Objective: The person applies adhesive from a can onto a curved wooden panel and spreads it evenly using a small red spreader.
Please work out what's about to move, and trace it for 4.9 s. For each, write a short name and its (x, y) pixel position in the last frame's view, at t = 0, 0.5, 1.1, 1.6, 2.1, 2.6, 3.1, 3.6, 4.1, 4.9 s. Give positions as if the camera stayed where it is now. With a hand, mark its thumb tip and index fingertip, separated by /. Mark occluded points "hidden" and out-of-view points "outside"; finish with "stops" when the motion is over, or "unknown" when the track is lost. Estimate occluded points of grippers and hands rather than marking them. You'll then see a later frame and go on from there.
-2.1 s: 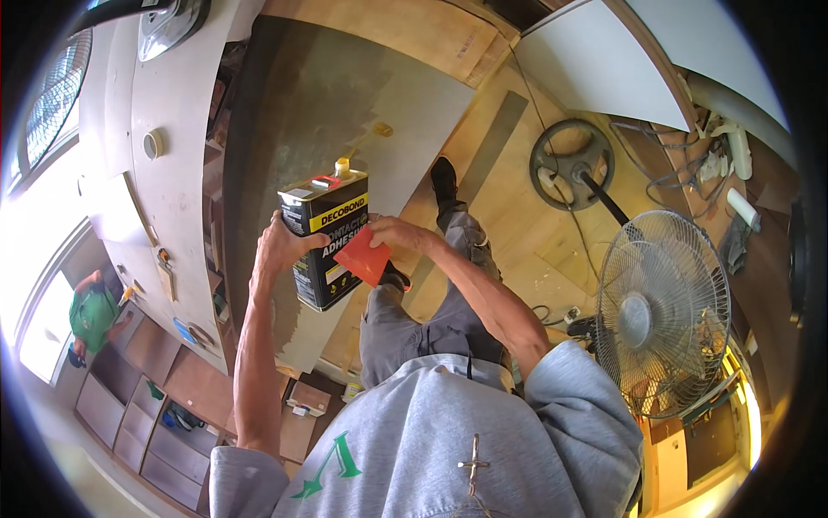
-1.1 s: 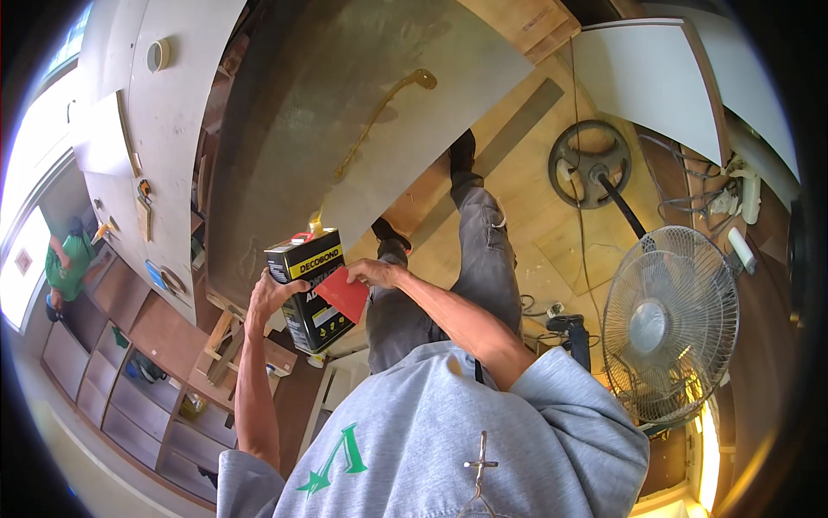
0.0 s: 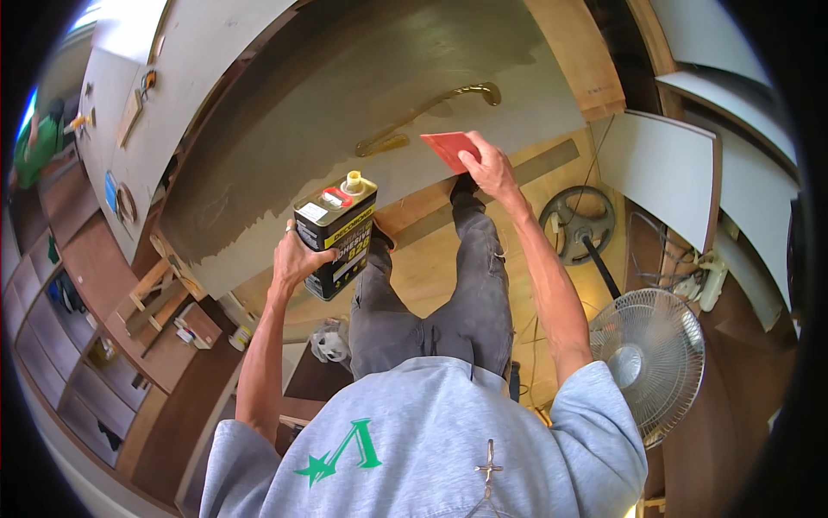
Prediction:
black adhesive can: (336, 236) (267, 267) (228, 302) (219, 343) (199, 333) (171, 312) (178, 298) stops
small red spreader: (450, 150) (354, 183) (399, 173) (348, 191) (266, 256) (230, 267) (233, 284) (308, 250) (424, 198) (488, 99)
left hand: (336, 252)/(304, 226) (308, 261)/(281, 237) (272, 299)/(253, 289) (256, 334)/(246, 332) (223, 326)/(221, 329) (188, 292)/(192, 298) (216, 288)/(217, 293) (300, 332)/(300, 328) (299, 296)/(299, 290) (504, 212)/(498, 210)
right hand: (463, 157)/(457, 139) (375, 174)/(358, 175) (409, 176)/(396, 165) (352, 197)/(353, 186) (266, 261)/(267, 255) (227, 273)/(230, 268) (226, 284)/(237, 275) (305, 252)/(312, 242) (446, 224)/(448, 207) (503, 96)/(485, 93)

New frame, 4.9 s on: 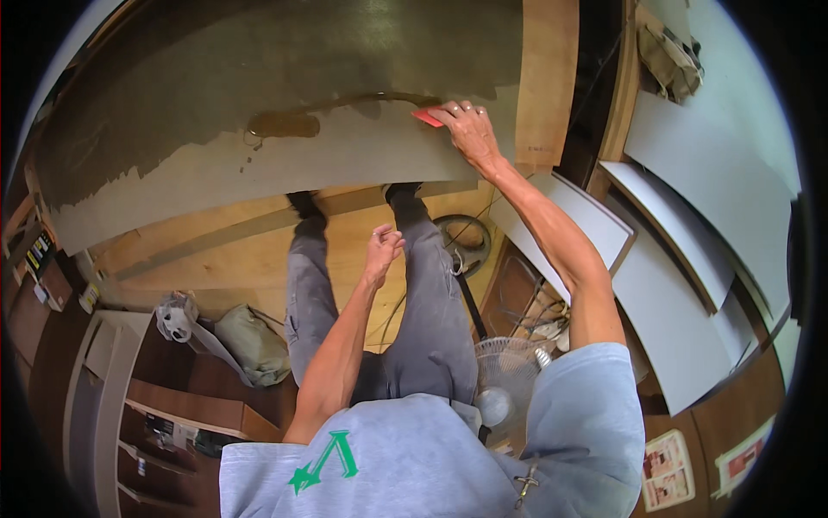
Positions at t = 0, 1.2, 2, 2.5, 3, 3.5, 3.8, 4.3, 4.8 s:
small red spreader: (430, 117) (463, 79) (529, 97) (522, 75) (512, 108) (524, 128) (536, 154) (540, 157) (554, 127)
large grey laminate sheet: (278, 97) (324, 101) (340, 88) (340, 93) (324, 95) (324, 97) (329, 94) (329, 99) (332, 101)
left hand: (397, 230)/(389, 224) (443, 150)/(458, 146) (464, 151)/(479, 146) (468, 153)/(483, 148) (473, 150)/(487, 146) (473, 151)/(487, 147) (477, 154)/(491, 149) (477, 159)/(490, 156) (482, 166)/(494, 161)
right hand: (447, 119)/(430, 109) (485, 88)/(463, 77) (552, 106)/(529, 91) (546, 78)/(522, 69) (538, 107)/(509, 98) (546, 123)/(523, 113) (561, 155)/(533, 141) (564, 152)/(537, 147) (571, 130)/(547, 118)

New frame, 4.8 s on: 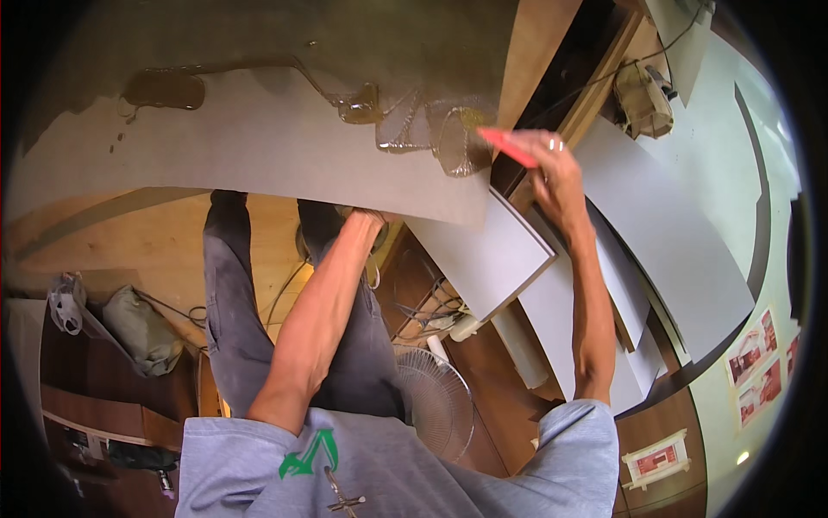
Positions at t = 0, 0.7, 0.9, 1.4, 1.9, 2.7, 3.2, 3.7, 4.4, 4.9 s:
small red spreader: (508, 146) (505, 183) (477, 211) (467, 205) (418, 143) (408, 176) (384, 81) (378, 108) (332, 92) (348, 118)
large grey laminate sheet: (222, 65) (226, 60) (234, 56) (226, 64) (227, 55) (188, 46) stops
left hand: (401, 165)/(416, 161) (392, 162)/(412, 162) (399, 164)/(418, 165) (400, 171)/(417, 168) (361, 155)/(391, 150) (226, 252)/(228, 241) (227, 264)/(223, 254) (227, 267)/(223, 257) stops
right hand: (528, 154)/(505, 134) (512, 204)/(496, 182) (505, 222)/(482, 202) (495, 218)/(471, 203) (454, 145)/(423, 129) (421, 191)/(404, 172) (407, 94)/(384, 70) (401, 125)/(383, 99) (370, 96)/(342, 74) (369, 131)/(350, 107)

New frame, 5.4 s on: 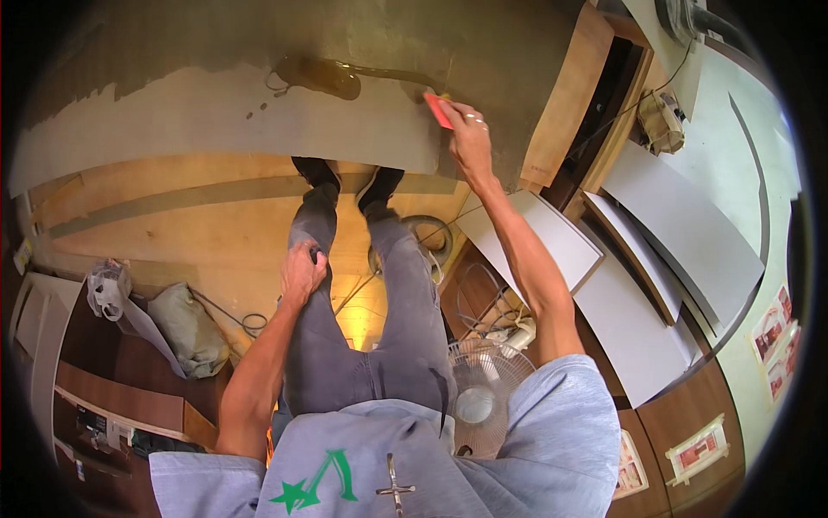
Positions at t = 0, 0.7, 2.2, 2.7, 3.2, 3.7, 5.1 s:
small red spreader: (440, 110) (418, 156) (377, 101) (370, 83) (315, 128) (345, 48) (308, 131)
left hand: (315, 256)/(310, 247) (324, 261)/(317, 251) (323, 259)/(317, 251) (319, 261)/(314, 254) (320, 264)/(314, 256) (321, 265)/(315, 258) (216, 286)/(214, 279)
right hand: (449, 132)/(428, 109) (434, 166)/(420, 148) (394, 113)/(366, 96) (395, 95)/(374, 72) (342, 143)/(319, 126) (364, 62)/(342, 46) (330, 137)/(309, 120)

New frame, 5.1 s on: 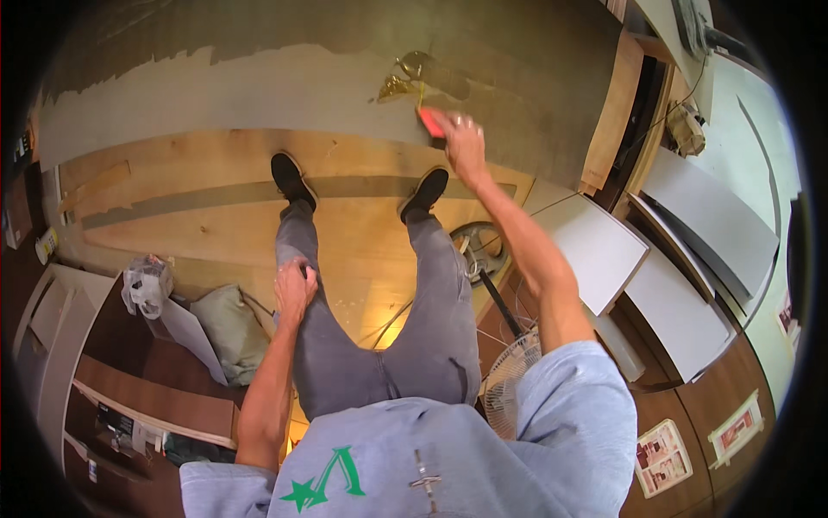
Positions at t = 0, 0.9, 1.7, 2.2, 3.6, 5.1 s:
small red spreader: (431, 122) (428, 51) (376, 49) (388, 124) (318, 88) (311, 22)
left hand: (309, 267)/(305, 261) (301, 271)/(298, 267) (298, 269)/(294, 265) (298, 266)/(295, 263) (292, 264)/(289, 260) (285, 263)/(283, 258)
right hand: (451, 130)/(434, 112) (448, 66)/(432, 48) (397, 58)/(377, 43) (407, 133)/(388, 116) (343, 103)/(320, 85) (329, 28)/(309, 19)

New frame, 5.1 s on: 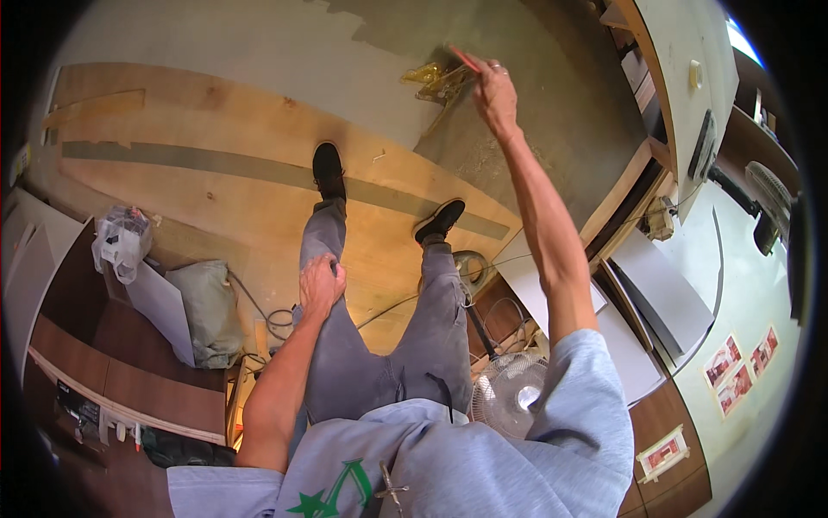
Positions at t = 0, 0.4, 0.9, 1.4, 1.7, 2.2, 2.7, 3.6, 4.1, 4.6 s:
small red spreader: (466, 61) (427, 132) (401, 79) (416, 101) (371, 132) (439, 32) (362, 133) (420, 36) (344, 119) (406, 13)
left hand: (339, 266)/(333, 260) (336, 267)/(330, 261) (333, 267)/(327, 260) (328, 267)/(324, 262) (326, 269)/(322, 265) (307, 253)/(300, 243) (260, 97)/(260, 100) (266, 86)/(263, 93) (206, 194)/(207, 185) (212, 237)/(209, 228)
right hand: (479, 77)/(466, 57) (441, 149)/(429, 125) (428, 88)/(409, 70) (434, 120)/(423, 93) (394, 144)/(376, 123) (445, 51)/(432, 30) (380, 147)/(369, 128) (434, 58)/(425, 31) (357, 133)/(343, 109) (416, 32)/(403, 7)

